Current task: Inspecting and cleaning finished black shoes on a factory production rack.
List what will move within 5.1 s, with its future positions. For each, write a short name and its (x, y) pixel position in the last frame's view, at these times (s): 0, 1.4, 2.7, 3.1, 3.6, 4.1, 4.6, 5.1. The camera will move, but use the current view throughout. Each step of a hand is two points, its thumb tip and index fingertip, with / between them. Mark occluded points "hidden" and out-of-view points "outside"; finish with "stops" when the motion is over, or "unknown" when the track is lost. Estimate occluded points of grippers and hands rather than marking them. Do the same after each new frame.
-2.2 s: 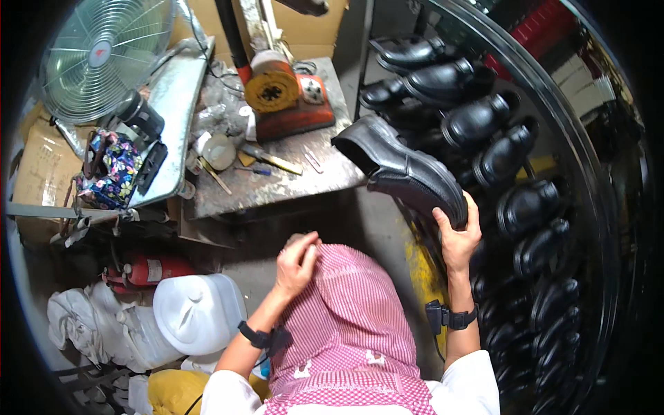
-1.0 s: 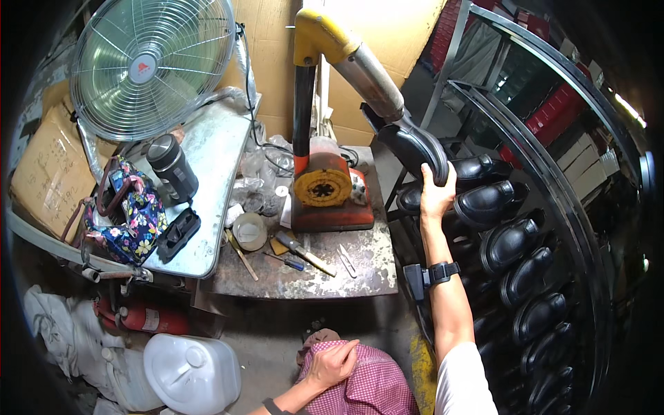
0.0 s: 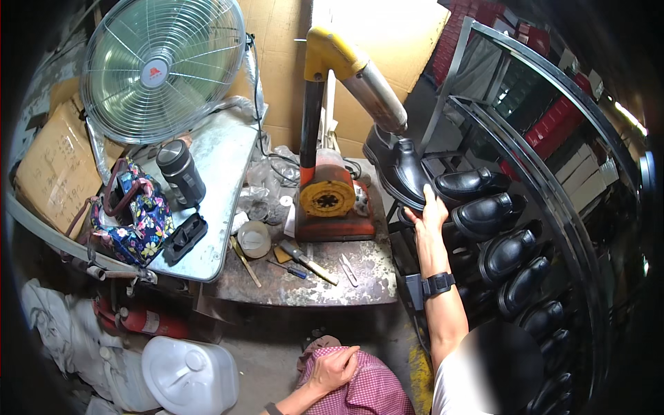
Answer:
black leather shoe: (397, 166) (417, 341) hidden hidden hidden hidden hidden hidden
black leather shoe: hidden hidden hidden hidden outside (411, 361) (429, 255) (412, 167)
left hand: (355, 356)/(356, 347) (356, 343)/(364, 327) (410, 384)/(411, 380) (409, 387)/(412, 382) (433, 388)/(434, 383) (347, 338)/(368, 335) (342, 357)/(344, 348) (349, 353)/(351, 345)
right hand: (427, 183)/(428, 190) (462, 372)/(461, 349) unknown

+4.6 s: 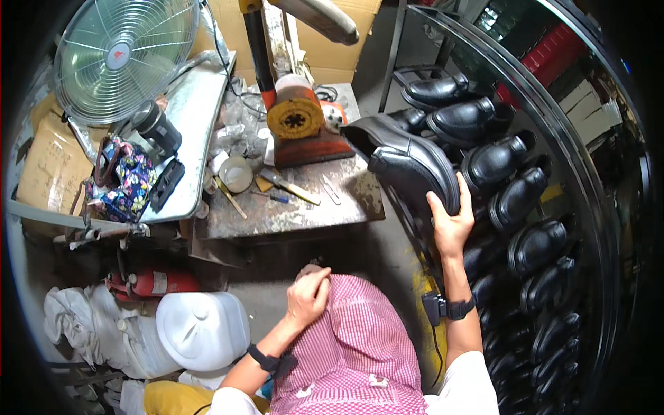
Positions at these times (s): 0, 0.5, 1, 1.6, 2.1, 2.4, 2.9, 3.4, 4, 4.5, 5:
black leather shoe: (405, 164) (375, 79) (364, 65) (362, 72) (362, 66) (373, 95) (411, 289) (423, 214) (390, 94) (396, 83) (404, 247)
left hand: (325, 279)/(326, 269) (333, 275)/(334, 267) (332, 273)/(333, 264) (333, 274)/(333, 266) (332, 274)/(333, 267) (332, 278)/(333, 271) (348, 261)/(352, 242) (339, 277)/(331, 254) (333, 281)/(330, 264) (333, 280)/(330, 262) (310, 253)/(330, 241)
right hand: (432, 195)/(459, 173) (391, 89)/(419, 74) (379, 74)/(409, 61) (395, 80)/(384, 85) (389, 73)/(380, 77) (409, 117)/(400, 119) (471, 311)/(457, 296) (473, 247)/(462, 240) (431, 106)/(425, 114) (436, 100)/(430, 108) (460, 283)/(454, 257)

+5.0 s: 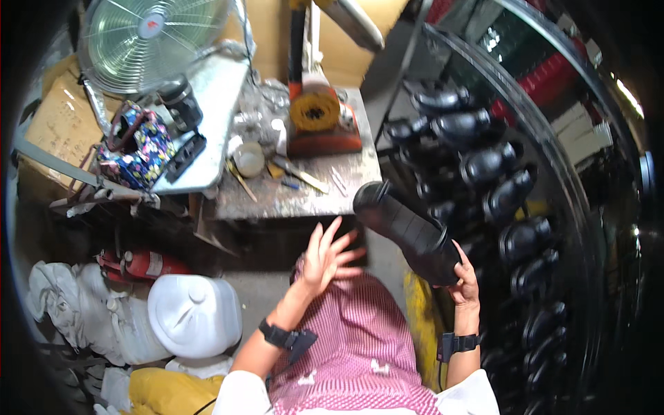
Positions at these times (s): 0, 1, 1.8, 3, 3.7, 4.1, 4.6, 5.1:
black leather shoe: (409, 232) (463, 375) (527, 404) (540, 392) stops
black leather shoe: (548, 368) (548, 368) (548, 368) (524, 350) (420, 178) (389, 103) (383, 70) (382, 77)
left hand: (327, 230)/(341, 224) (470, 348)/(469, 324) (409, 312)/(411, 309) (411, 317)/(416, 312) (322, 262)/(328, 253) (337, 263)/(340, 252) (336, 258)/(338, 247) (338, 256)/(341, 247)
right hand: (459, 265)/(452, 244) (462, 407)/(479, 387) outside (485, 396)/(491, 378) (438, 217)/(462, 195) (405, 126)/(432, 109) (394, 84)/(420, 74) (408, 87)/(401, 93)

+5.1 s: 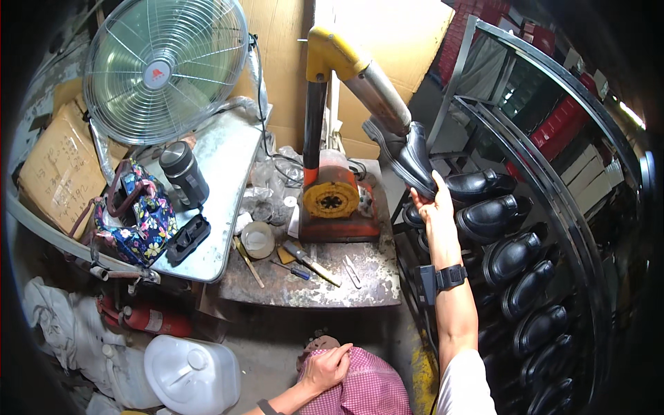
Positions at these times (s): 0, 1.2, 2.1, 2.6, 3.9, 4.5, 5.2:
black leather shoe: (405, 158) (411, 392) hidden hidden hidden hidden hidden
black leather shoe: outside outside outside outside (441, 357) (413, 235) (396, 159)
left hand: (345, 354)/(349, 345) (379, 364)/(388, 353) (405, 389)/(411, 384) (402, 389)/(407, 385) (322, 357)/(329, 347) (350, 368)/(355, 359) (353, 361)/(358, 353)
right hand: (433, 170)/(424, 177) outside/(459, 384) unknown

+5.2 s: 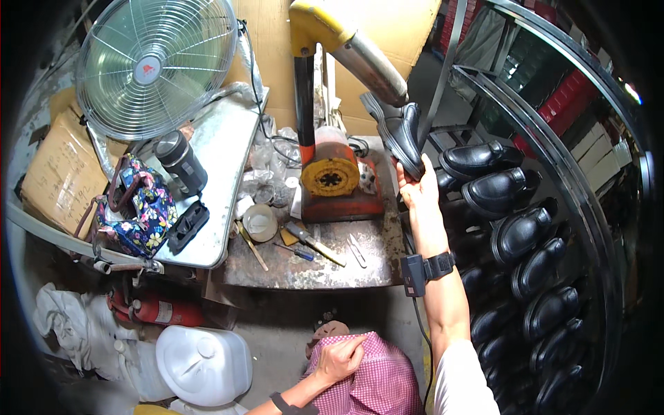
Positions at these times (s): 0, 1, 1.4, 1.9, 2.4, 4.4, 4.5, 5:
black leather shoe: (397, 135) (427, 388) (517, 404) outside (562, 412) stops
black leather shoe: (558, 387) (558, 387) (558, 387) (558, 387) (558, 387) (424, 220) (415, 191) (403, 139)
left hand: (359, 345)/(364, 337) (382, 345)/(395, 337) (430, 371)/(434, 366) (415, 380)/(420, 375) (410, 382)/(416, 376) (355, 343)/(357, 334) (356, 343)/(357, 337) (356, 334)/(355, 329)
right hand: (423, 154)/(408, 153) (454, 408)/(469, 372) outside outside (532, 414)/(539, 409) (453, 256)/(440, 248) (444, 222)/(430, 217) (426, 152)/(414, 151)

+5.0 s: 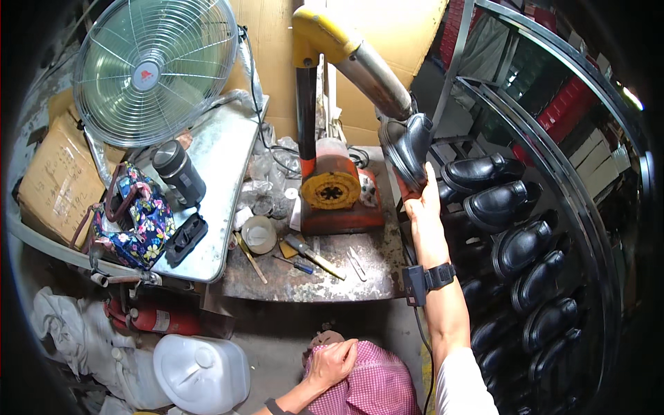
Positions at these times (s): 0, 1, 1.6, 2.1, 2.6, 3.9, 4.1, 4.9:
black leather shoe: (406, 150) (412, 149) (419, 269) (439, 202) (428, 167) (557, 393) (555, 384) (555, 384)
black leather shoe: (555, 354) (555, 354) (555, 354) (555, 354) (555, 354) (555, 354) (555, 354) (545, 373)
left hand: (355, 346)/(354, 341) (356, 344)/(355, 339) (356, 349)/(356, 344) (365, 357)/(364, 352) (358, 354)/(358, 349) (343, 347)/(343, 340) (342, 347)/(343, 340) (337, 343)/(337, 335)
right hand: (428, 164)/(416, 162) (418, 166)/(447, 146) (458, 296)/(471, 271) (484, 220)/(479, 215) (472, 178)/(467, 179) outside (539, 409)/(547, 409) (527, 396)/(533, 383)

